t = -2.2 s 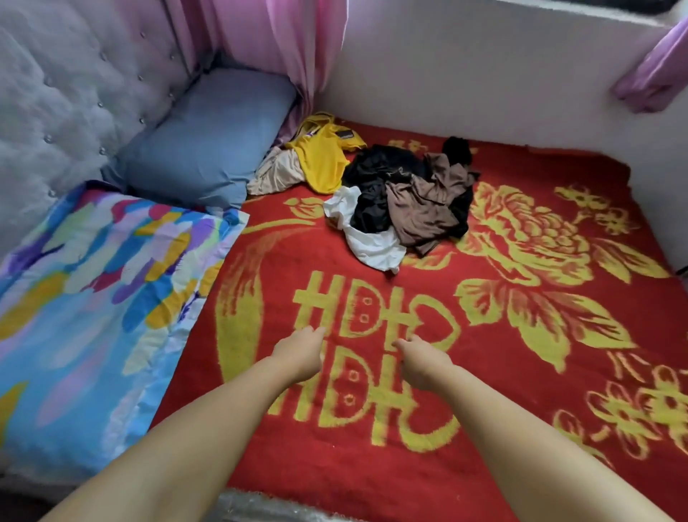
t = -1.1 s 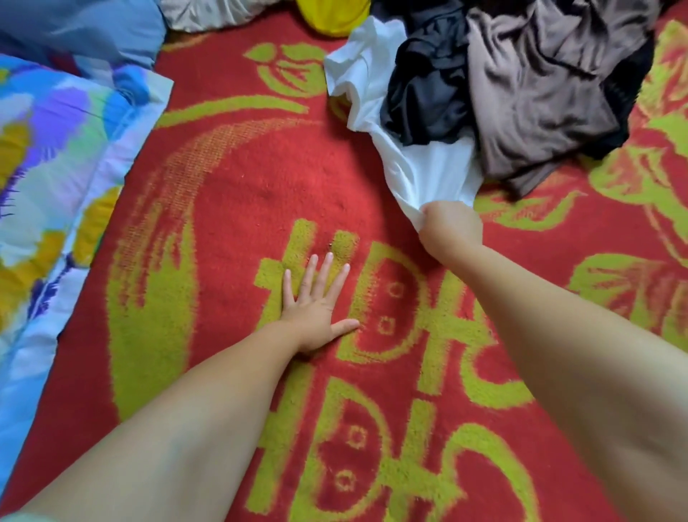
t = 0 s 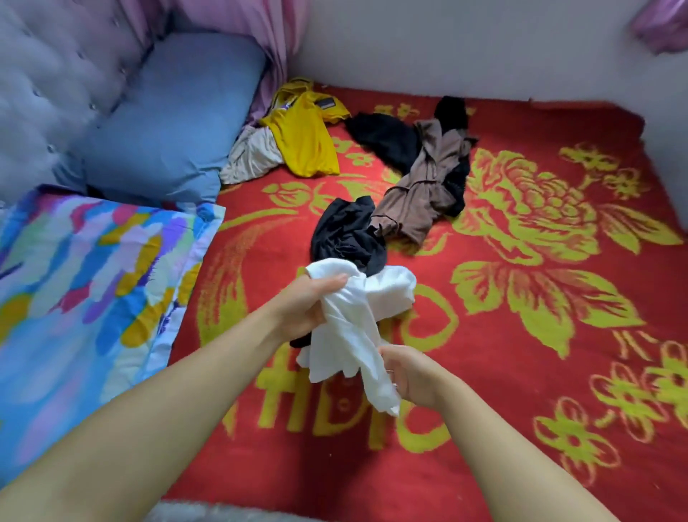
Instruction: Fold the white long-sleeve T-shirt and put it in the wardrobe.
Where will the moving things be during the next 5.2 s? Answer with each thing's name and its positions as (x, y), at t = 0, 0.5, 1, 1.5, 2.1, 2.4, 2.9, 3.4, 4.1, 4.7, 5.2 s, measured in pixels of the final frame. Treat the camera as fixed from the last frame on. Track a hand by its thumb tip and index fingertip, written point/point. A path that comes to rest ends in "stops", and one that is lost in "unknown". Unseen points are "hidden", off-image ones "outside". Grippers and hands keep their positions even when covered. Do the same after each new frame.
white T-shirt: (349, 321) (359, 290) (326, 281) (435, 373) (366, 274) (351, 260) (395, 280) (395, 333) (309, 235) (510, 314) outside
left hand: (349, 278)/(360, 276) (336, 168)/(371, 159) (264, 152)/(285, 146) (425, 193)/(418, 159) (314, 28)/(310, 79) (163, 0)/(194, 36) (309, 134)/(306, 52) (445, 60)/(468, 79) outside (400, 105)/(379, 130) outside
right hand: (373, 369)/(360, 369) (329, 341)/(321, 334) (383, 221)/(364, 220) (403, 162)/(385, 146) (493, 238)/(500, 248) (566, 148)/(554, 174) outside/(512, 40) (433, 142)/(452, 124) (505, 202)/(502, 221) outside unknown

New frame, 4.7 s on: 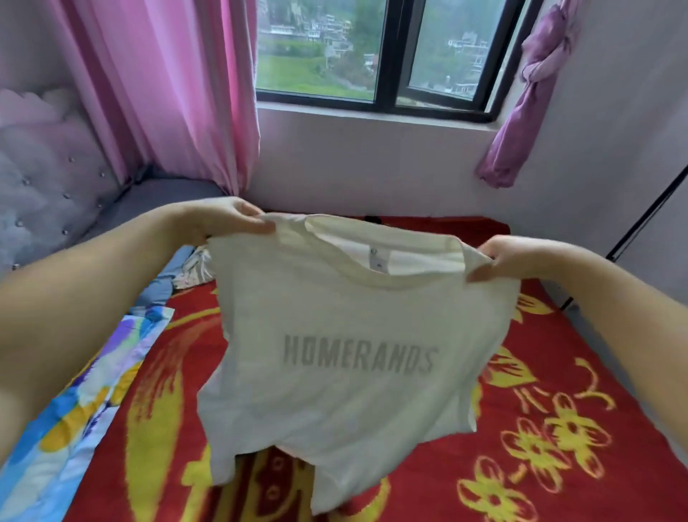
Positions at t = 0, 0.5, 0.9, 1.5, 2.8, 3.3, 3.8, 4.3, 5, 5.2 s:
white T-shirt: (353, 344) (473, 215) (487, 349) (447, 456) (435, 406) (444, 384) (465, 405) (476, 412) (477, 469) (476, 452)
left hand: (276, 233)/(269, 245) (374, 91)/(357, 95) (412, 352)/(402, 365) outside (354, 407)/(348, 408) (380, 410)/(386, 389) (503, 433)/(498, 407) (427, 498)/(445, 466) (422, 483)/(433, 500) (427, 416)/(436, 425)
right hand: (467, 286)/(473, 287) (659, 105)/(640, 110) (632, 364)/(615, 372) outside (424, 382)/(417, 374) (365, 349)/(369, 338) (484, 361)/(474, 353) (516, 507)/(493, 459) outside (525, 447)/(509, 447)

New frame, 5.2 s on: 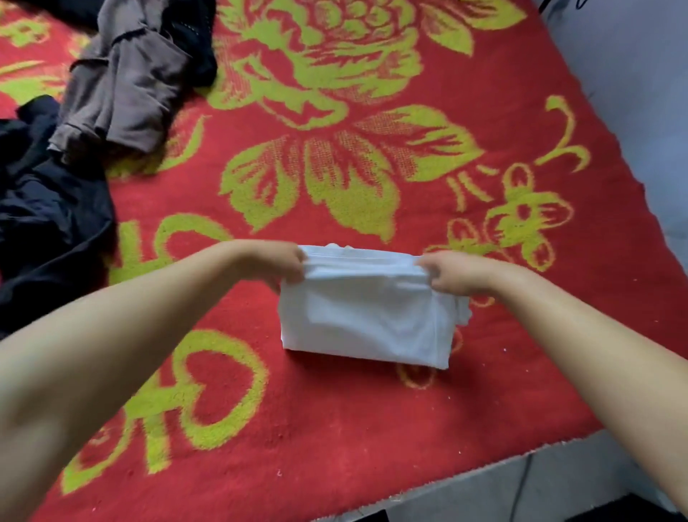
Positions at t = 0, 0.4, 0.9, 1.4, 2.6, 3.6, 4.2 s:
white T-shirt: (368, 307) (370, 294) (368, 289) (226, 344) hidden outside outside
left hand: (290, 277)/(307, 286) (348, 352)/(352, 293) (310, 316)/(341, 289) (136, 383)/(192, 315) unknown
right hand: (439, 280)/(418, 281) (371, 335)/(375, 295) (429, 327)/(393, 293) (319, 328)/(263, 312) unknown

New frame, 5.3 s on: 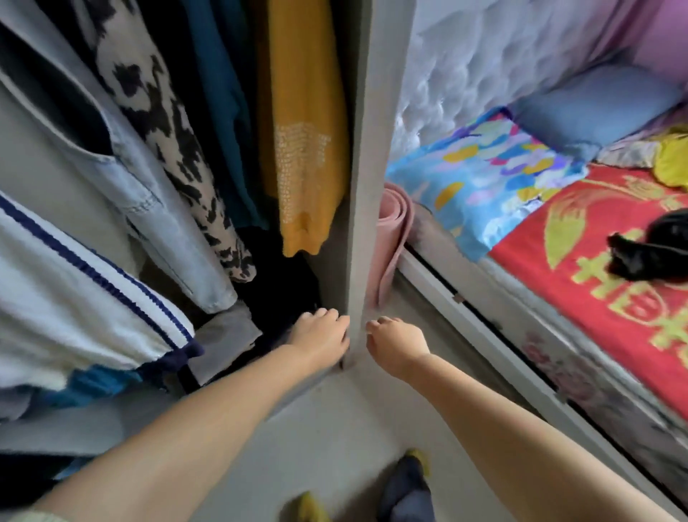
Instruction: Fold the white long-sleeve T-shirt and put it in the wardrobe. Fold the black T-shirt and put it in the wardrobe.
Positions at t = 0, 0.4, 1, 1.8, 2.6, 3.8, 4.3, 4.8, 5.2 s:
black T-shirt: (654, 250) (654, 250) (654, 250) (654, 250) (674, 261) hidden hidden outside outside
left hand: (350, 332)/(342, 321) (531, 351)/(513, 335) outside (685, 257)/(669, 259) (625, 264)/(615, 265) outside unknown
right hand: (370, 331)/(370, 330) (568, 363)/(568, 378) outside outside outside unknown

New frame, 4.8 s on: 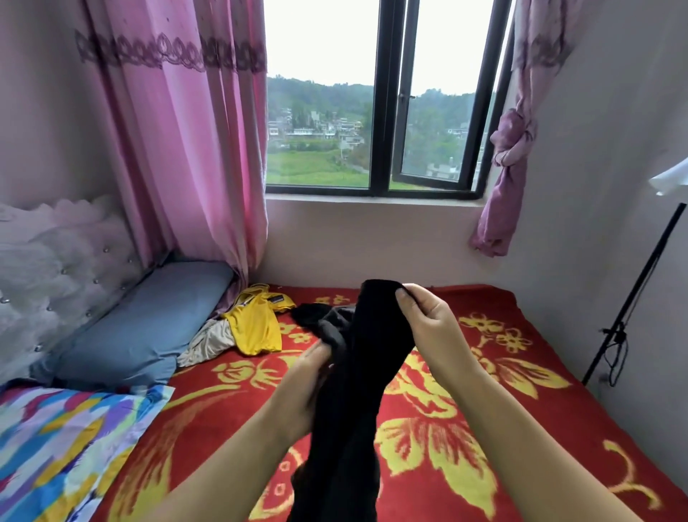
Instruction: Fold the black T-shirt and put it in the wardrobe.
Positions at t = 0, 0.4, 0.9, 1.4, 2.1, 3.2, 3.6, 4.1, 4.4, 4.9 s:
black T-shirt: (349, 398) (356, 387) (340, 403) (330, 406) (364, 411) (368, 392) (345, 416) (343, 450) (347, 435) (300, 393)
left hand: (339, 343)/(359, 344) (283, 305)/(301, 299) (370, 281)/(374, 271) (332, 324)/(344, 328) (347, 317)/(361, 328) (261, 315)/(267, 318) (259, 333)/(270, 338) (325, 345)/(334, 347) (336, 353)/(339, 310) (338, 290)/(346, 291)
right hand: (396, 290)/(379, 294) (429, 260)/(415, 261) (353, 280)/(347, 285) (372, 317)/(366, 260) (360, 320)/(350, 310) (450, 270)/(436, 274) (438, 307)/(436, 319) (314, 369)/(317, 349) (355, 346)/(316, 338) (342, 372)/(338, 359)

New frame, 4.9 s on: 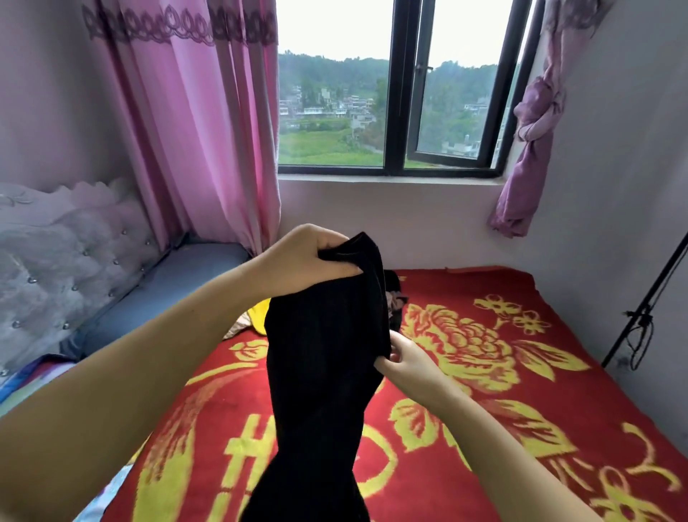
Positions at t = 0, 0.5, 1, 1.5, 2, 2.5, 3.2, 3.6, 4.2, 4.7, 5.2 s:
black T-shirt: (320, 371) (286, 367) (274, 379) (272, 381) (276, 370) (279, 354) (311, 450) outside (315, 508) (311, 473) (310, 483)
left hand: (360, 267)/(369, 268) (337, 248)/(318, 264) (309, 239)/(307, 256) (277, 249)/(247, 267) (244, 230)/(238, 248) (218, 232)/(215, 247) outside outside outside outside/(320, 518) outside
right hand: (362, 351)/(358, 338) (326, 414)/(313, 375) (273, 438)/(271, 396) (333, 423)/(321, 419) (379, 353)/(375, 365) (396, 332)/(397, 336) (402, 406)/(390, 406) (414, 480)/(398, 474) outside outside outside

